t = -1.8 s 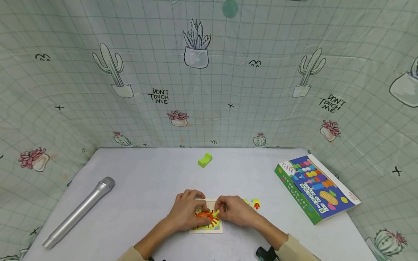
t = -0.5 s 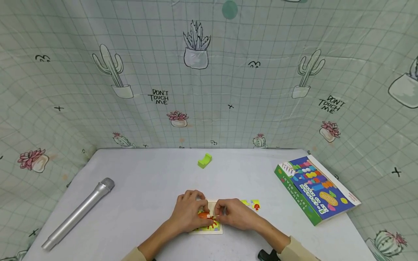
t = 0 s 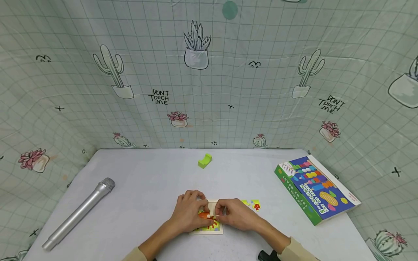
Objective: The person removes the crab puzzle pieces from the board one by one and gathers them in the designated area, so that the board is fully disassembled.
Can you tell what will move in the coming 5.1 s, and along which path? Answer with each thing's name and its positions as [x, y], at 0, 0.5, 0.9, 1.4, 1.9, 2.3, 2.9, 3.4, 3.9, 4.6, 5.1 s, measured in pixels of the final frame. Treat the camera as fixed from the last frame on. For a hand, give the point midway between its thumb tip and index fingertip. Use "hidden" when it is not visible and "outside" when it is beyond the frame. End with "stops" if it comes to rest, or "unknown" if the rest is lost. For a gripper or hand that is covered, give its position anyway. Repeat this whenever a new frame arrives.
yellow puzzle piece with red-orange crab side: [214, 216] [219, 212] [237, 210] [259, 216] stops
right hand: [218, 216] [225, 209] [244, 209] [262, 212] [261, 211] [261, 211] [260, 211] [260, 211] [260, 211] [219, 217] [213, 214]

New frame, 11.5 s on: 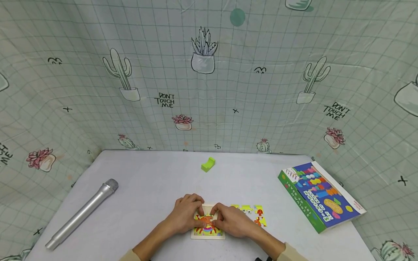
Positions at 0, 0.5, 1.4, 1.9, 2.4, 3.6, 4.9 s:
orange crab-body puzzle piece: [208, 220] [208, 220] [209, 220] [210, 220] [210, 221] [235, 225] [249, 222]
right hand: [213, 218] [213, 218] [214, 218] [214, 218] [215, 219] [238, 219] [251, 218]

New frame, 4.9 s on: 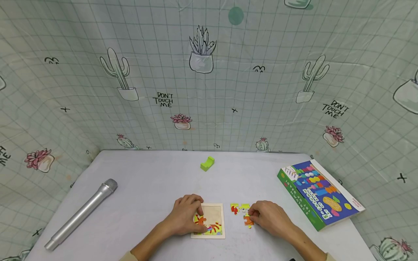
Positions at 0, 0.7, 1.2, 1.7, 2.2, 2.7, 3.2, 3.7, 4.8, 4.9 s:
right hand: [251, 216] [250, 216] [251, 217] [251, 216] [238, 215] [215, 224] [208, 222] [206, 219] [205, 215] [205, 215]

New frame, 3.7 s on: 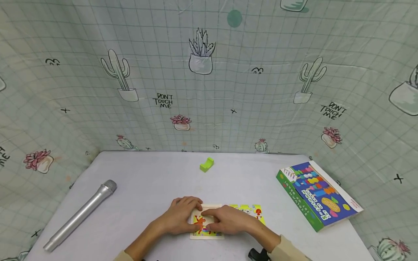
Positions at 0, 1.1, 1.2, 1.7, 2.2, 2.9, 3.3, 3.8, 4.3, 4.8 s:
yellow puzzle piece with orange crab side and legs: [199, 220] [198, 220] [198, 220] [199, 220] [199, 221] [209, 215] [222, 215] [233, 221] stops
right hand: [205, 220] [204, 216] [204, 216] [203, 217] [202, 217] [214, 211] [226, 209] [235, 214] [238, 215] [238, 216]

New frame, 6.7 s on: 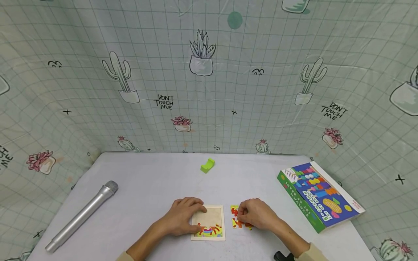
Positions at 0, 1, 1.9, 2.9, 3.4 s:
left hand: [206, 218] [206, 226] stops
right hand: [239, 216] [222, 227] [219, 226] stops

